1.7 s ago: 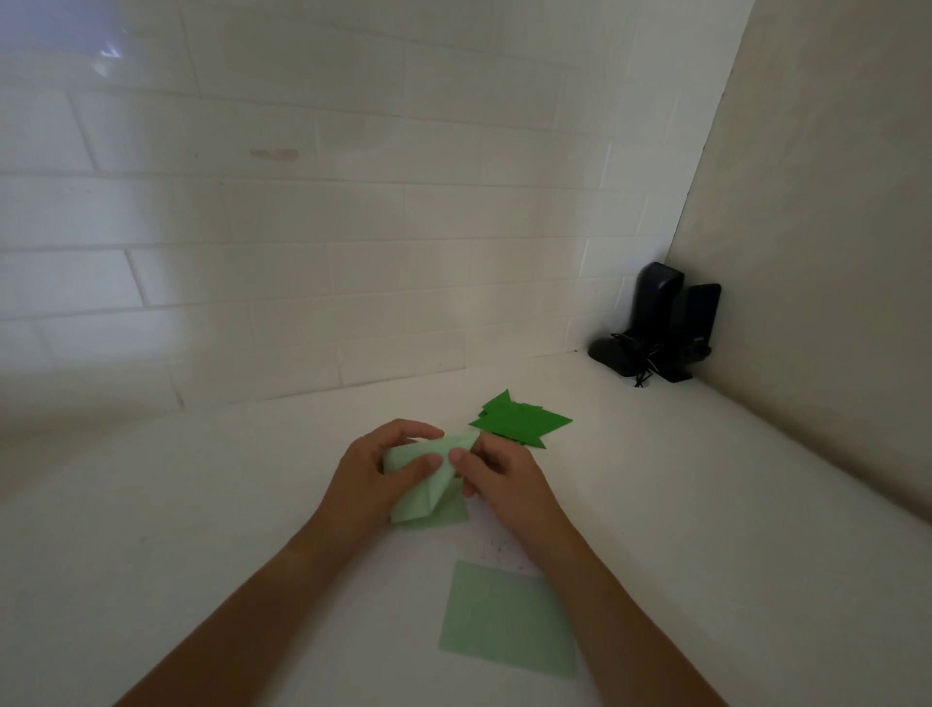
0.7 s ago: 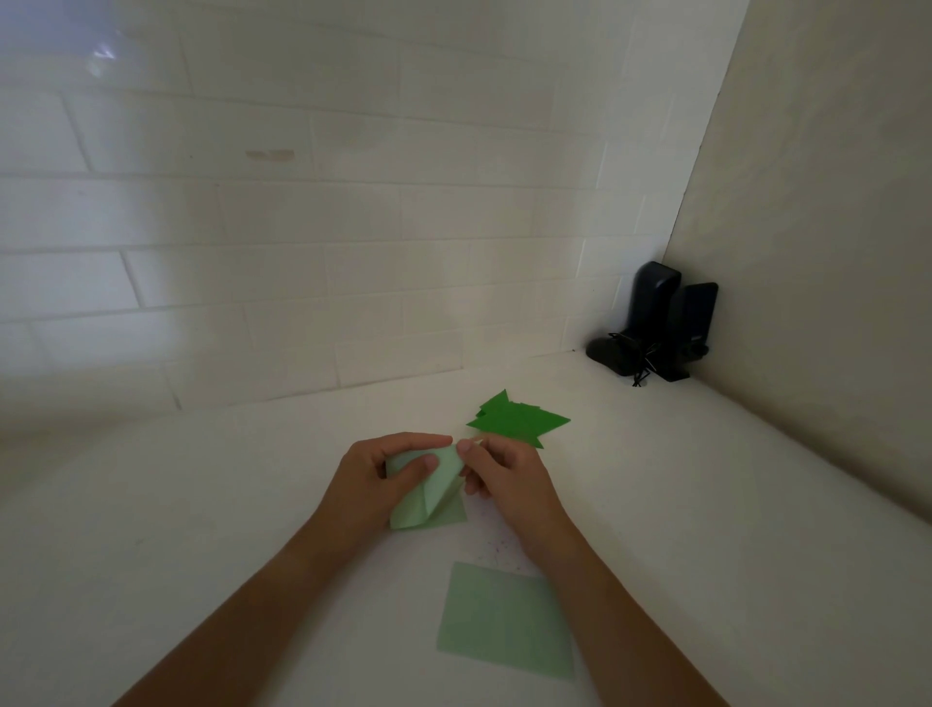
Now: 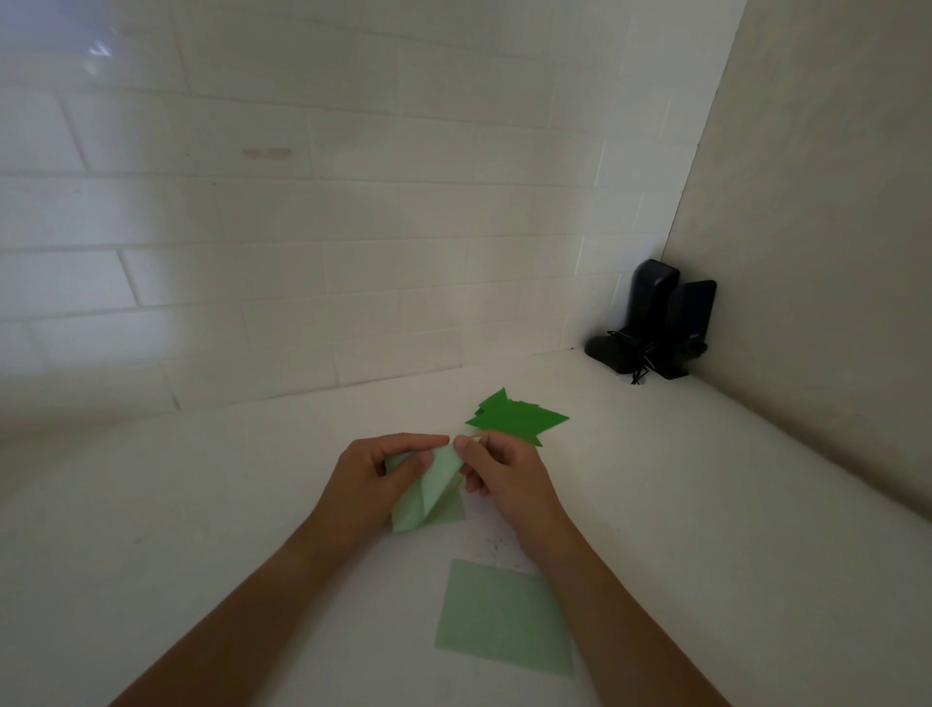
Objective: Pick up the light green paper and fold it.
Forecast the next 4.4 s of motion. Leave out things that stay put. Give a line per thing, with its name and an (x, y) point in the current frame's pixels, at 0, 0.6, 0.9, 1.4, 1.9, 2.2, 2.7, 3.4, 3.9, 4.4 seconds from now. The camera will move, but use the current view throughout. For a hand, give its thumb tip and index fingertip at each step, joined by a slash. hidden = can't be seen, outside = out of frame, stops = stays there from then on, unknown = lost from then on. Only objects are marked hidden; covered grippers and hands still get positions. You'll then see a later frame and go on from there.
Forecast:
light green origami paper: (430, 478) (430, 480) (430, 478) (428, 477) (426, 476) (427, 475) (427, 475) (435, 470) (433, 465) (431, 459)
left hand: (424, 453)/(442, 439) (426, 454)/(442, 445) (425, 454)/(440, 445) (424, 455)/(437, 445) (422, 452)/(432, 445) (423, 453)/(433, 448) (420, 449)/(429, 443) (418, 453)/(425, 450) (414, 450)/(423, 445) (410, 447)/(418, 444)
right hand: (459, 438)/(464, 469) (464, 439)/(467, 466) (465, 439)/(467, 463) (463, 439)/(466, 462) (461, 441)/(464, 469) (457, 442)/(463, 476) (442, 450)/(451, 482) (450, 446)/(453, 475) stops

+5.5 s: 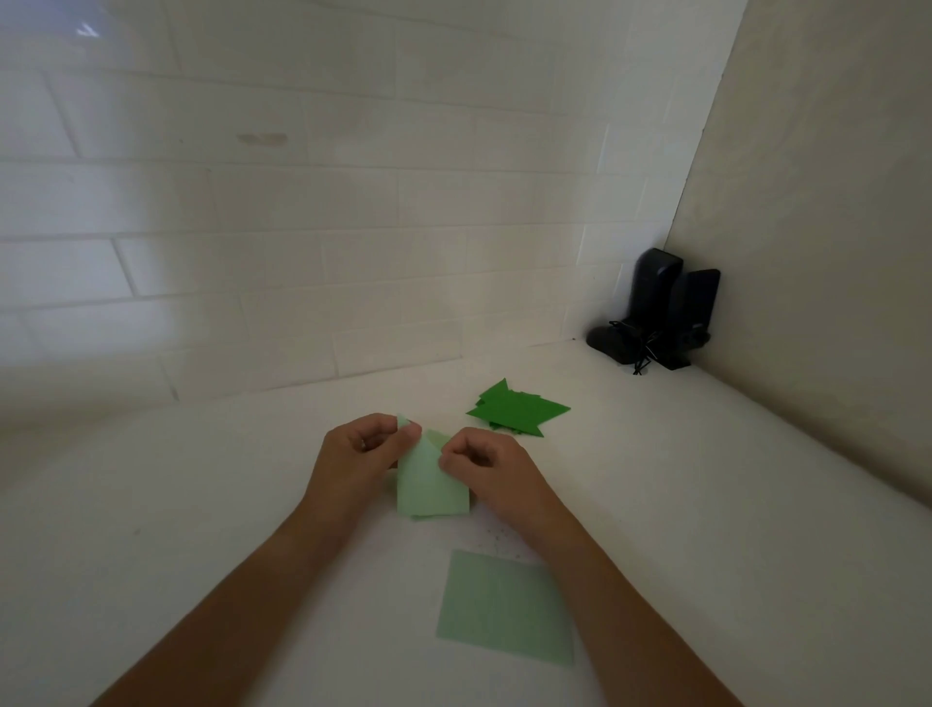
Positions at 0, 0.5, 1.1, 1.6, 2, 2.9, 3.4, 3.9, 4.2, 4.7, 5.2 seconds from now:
light green origami paper: (428, 475) (439, 490) (436, 485) (427, 462) (425, 456) (429, 443) (445, 468) (434, 455) (434, 460) (440, 449) (441, 448)
left hand: (415, 431)/(418, 443) (417, 436)/(419, 448) (410, 429)/(414, 441) (420, 435)/(415, 448) (421, 442)/(428, 436) (410, 441)/(427, 428) (444, 460)/(434, 452) (433, 445)/(425, 453) (434, 446)/(426, 463) (436, 461)/(431, 459) (441, 464)/(437, 463)
right hand: (440, 459)/(444, 470) (435, 453)/(444, 467) (438, 450)/(445, 467) (447, 444)/(445, 445) (459, 442)/(446, 440) (459, 437)/(458, 448) (455, 438)/(456, 435) (444, 442)/(445, 451) stops

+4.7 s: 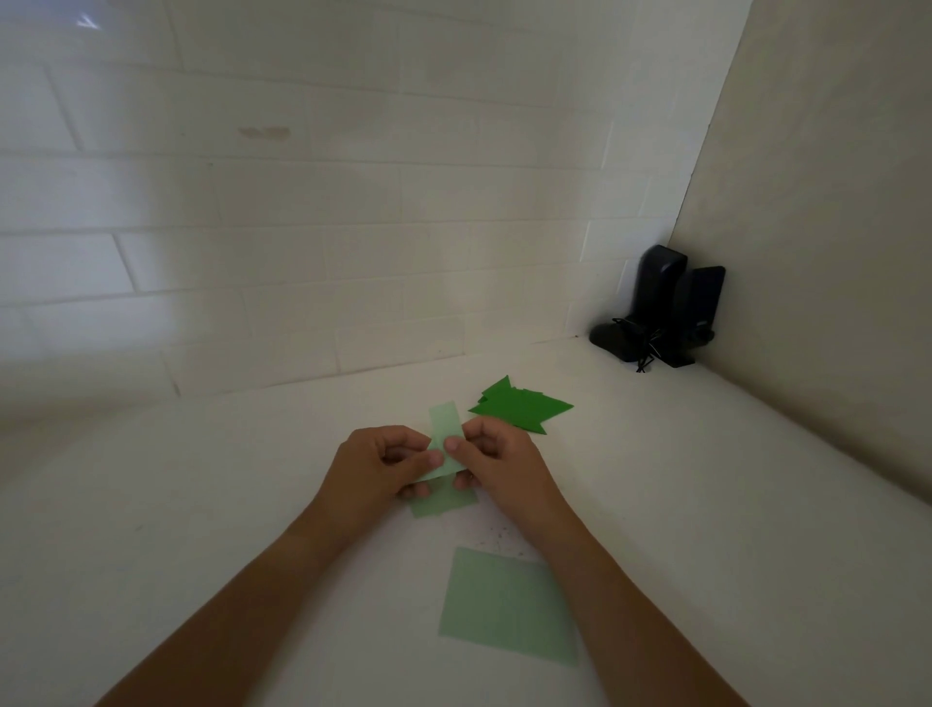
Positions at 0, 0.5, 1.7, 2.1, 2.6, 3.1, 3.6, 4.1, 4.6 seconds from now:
light green origami paper: (443, 446) (443, 445) (441, 448) (446, 454) (450, 459) (447, 455) (444, 469) (439, 467) (436, 460)
left hand: (438, 458)/(434, 456) (443, 461)/(439, 460) (436, 465)/(436, 450) (438, 471)/(445, 429) (440, 476)/(452, 436) (439, 472)/(442, 464) (443, 459)/(434, 471) stops
right hand: (447, 439)/(452, 447) (445, 442)/(453, 450) (446, 441)/(456, 446) (451, 433)/(458, 453) (464, 420)/(471, 454) (467, 419)/(464, 446) (457, 431)/(459, 449) (453, 438)/(456, 452) (448, 441)/(452, 456)

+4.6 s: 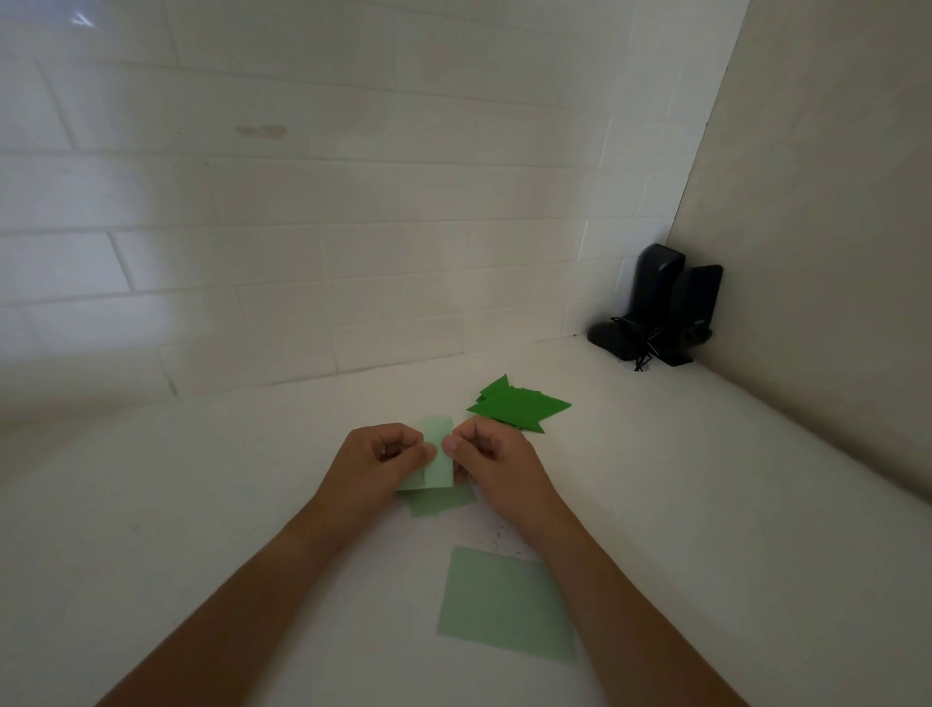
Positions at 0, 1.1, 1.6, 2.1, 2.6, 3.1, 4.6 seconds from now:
left hand: (432, 447)/(429, 463) (421, 436)/(418, 453) (433, 453)/(432, 465) (431, 452)/(428, 447) (427, 458)/(433, 443) (432, 456)/(438, 449) (432, 445)/(439, 451)
right hand: (446, 441)/(450, 455) (439, 452)/(444, 451) (451, 437)/(455, 431) (456, 444)/(447, 431) (446, 447)/(442, 433) (445, 440)/(450, 446) (447, 435)/(451, 453)

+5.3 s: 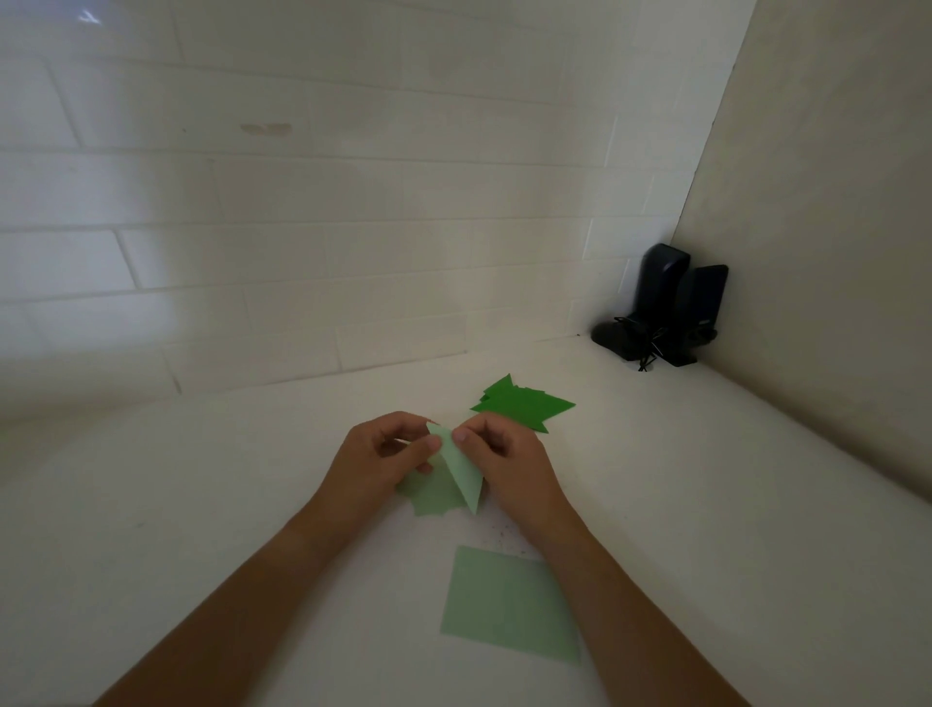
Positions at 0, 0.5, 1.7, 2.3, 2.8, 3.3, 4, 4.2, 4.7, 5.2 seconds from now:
light green origami paper: (459, 465) (460, 470) (457, 481) (453, 480) (456, 484) (452, 481) (443, 465) (447, 466) (455, 471) (458, 473)
left hand: (436, 442)/(437, 439) (431, 436)/(432, 445) (432, 442)/(436, 451) (428, 441)/(433, 450) (436, 444)/(435, 455) (428, 439)/(429, 453) (415, 426)/(420, 438) (420, 429)/(423, 438) (428, 441)/(425, 434) (433, 441)/(437, 436)
right hand: (458, 431)/(457, 445) (451, 438)/(452, 444) (447, 441)/(449, 457) (443, 445)/(449, 463) (446, 443)/(445, 455) (447, 444)/(451, 462) (451, 434)/(455, 454) stops

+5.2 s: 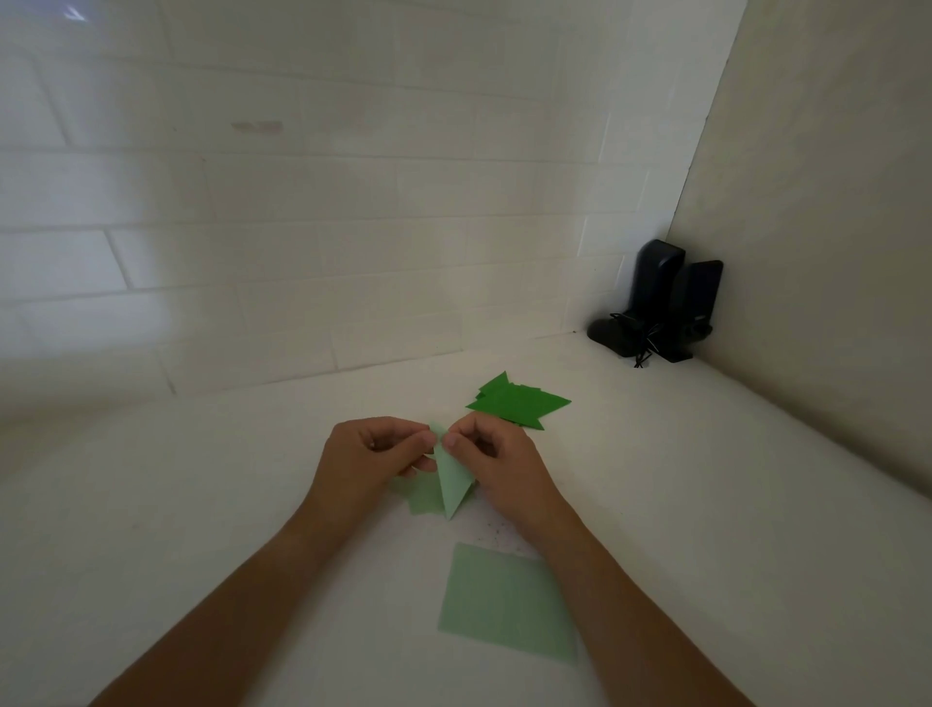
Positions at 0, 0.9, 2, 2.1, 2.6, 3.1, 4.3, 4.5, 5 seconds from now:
light green origami paper: (453, 471) (450, 474) (451, 467) (451, 467) (446, 466) (451, 460) (436, 463) stops
left hand: (428, 439)/(432, 434) (424, 444)/(427, 453) (431, 452)/(425, 451) (428, 453)/(423, 445) (416, 428)/(421, 456) (438, 466)/(430, 447) (406, 459)/(426, 423) (413, 458)/(434, 433) (454, 480)/(430, 431)
right hand: (446, 437)/(449, 450) (439, 444)/(444, 451) (449, 434)/(449, 443) (449, 435)/(449, 443) (450, 436)/(444, 434) (461, 430)/(453, 428) (451, 432)/(453, 442) stops

